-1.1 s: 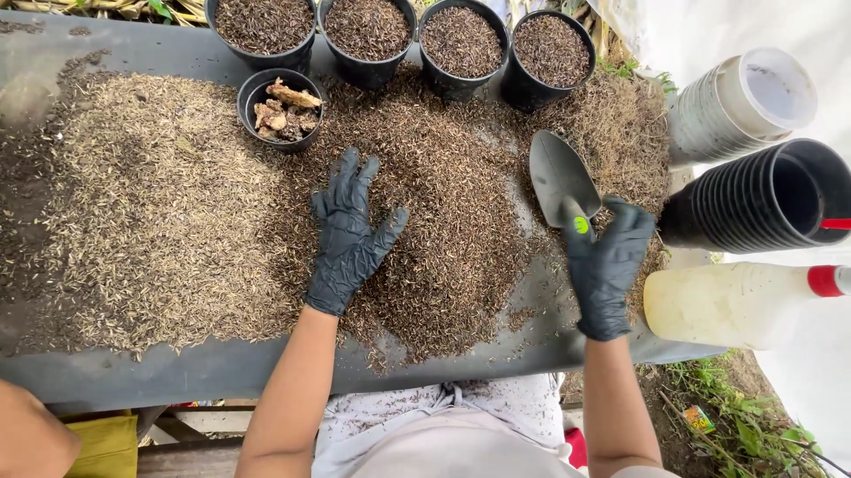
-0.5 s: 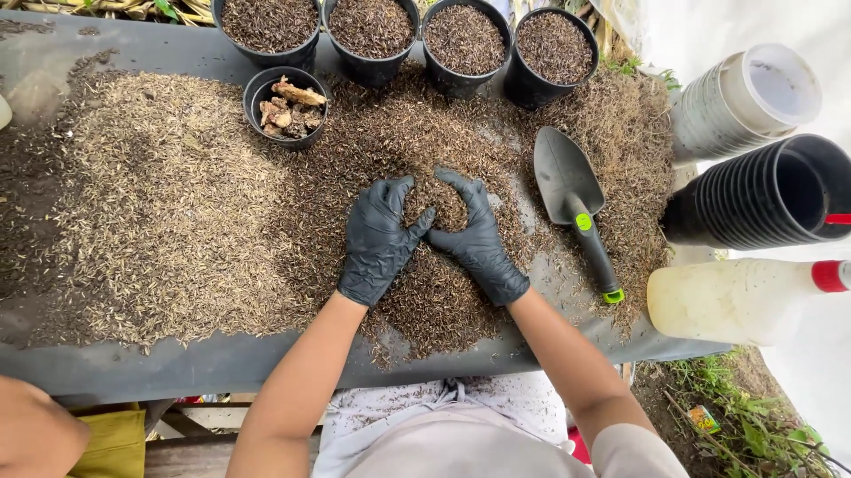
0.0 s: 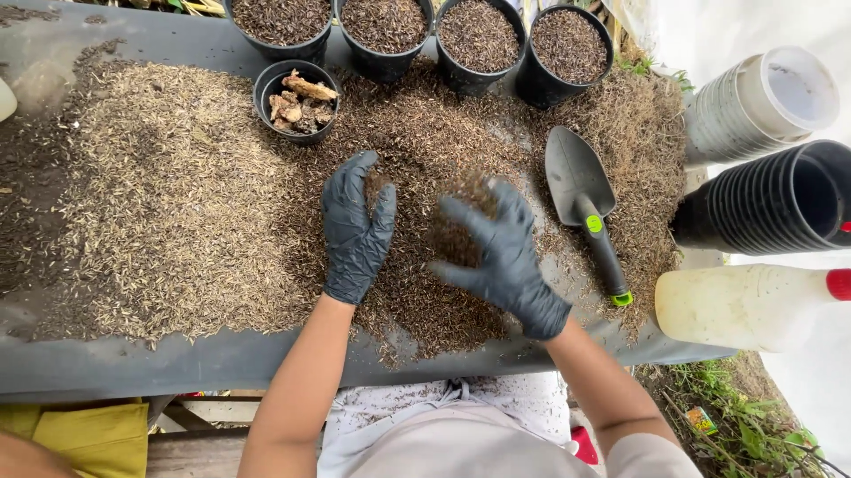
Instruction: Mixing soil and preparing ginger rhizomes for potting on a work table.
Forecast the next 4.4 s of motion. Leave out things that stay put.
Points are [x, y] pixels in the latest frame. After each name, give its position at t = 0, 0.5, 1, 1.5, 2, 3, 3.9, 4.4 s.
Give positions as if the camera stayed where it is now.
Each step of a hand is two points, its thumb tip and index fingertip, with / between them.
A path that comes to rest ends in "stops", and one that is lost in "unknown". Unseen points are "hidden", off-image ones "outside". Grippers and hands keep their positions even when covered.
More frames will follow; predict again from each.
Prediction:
left hand: [393, 186]/[375, 156] [373, 180]/[374, 156] [358, 182]/[360, 162] [425, 235]/[387, 148] [455, 254]/[427, 160] [405, 203]/[368, 155] [387, 208]/[380, 175] [399, 222]/[383, 181]
right hand: [427, 269]/[434, 203] [420, 254]/[409, 222] [376, 118]/[388, 109] [461, 249]/[468, 148] [438, 253]/[463, 168] [508, 196]/[520, 164] [501, 216]/[519, 185] [484, 209]/[491, 178]

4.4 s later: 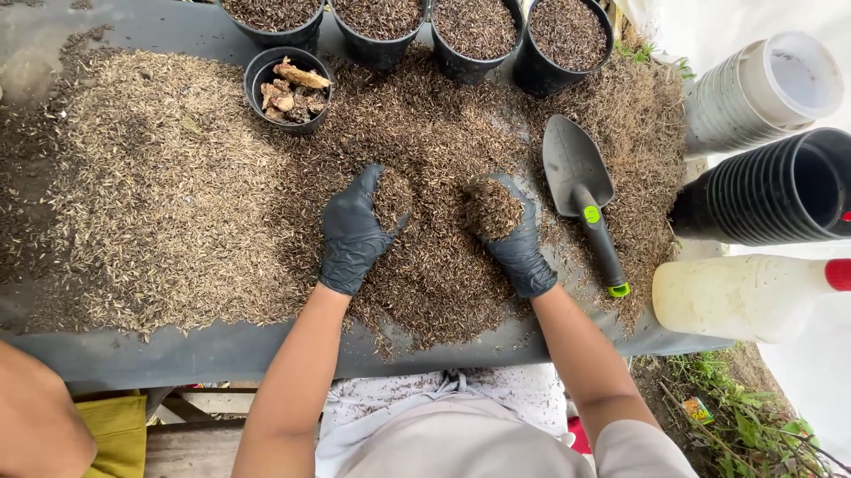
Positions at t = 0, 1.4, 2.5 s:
left hand: [396, 213]/[379, 171] [399, 175]/[383, 147] [385, 173]/[385, 152]
right hand: [481, 199]/[489, 168] [498, 177]/[495, 157] [574, 205]/[613, 183]

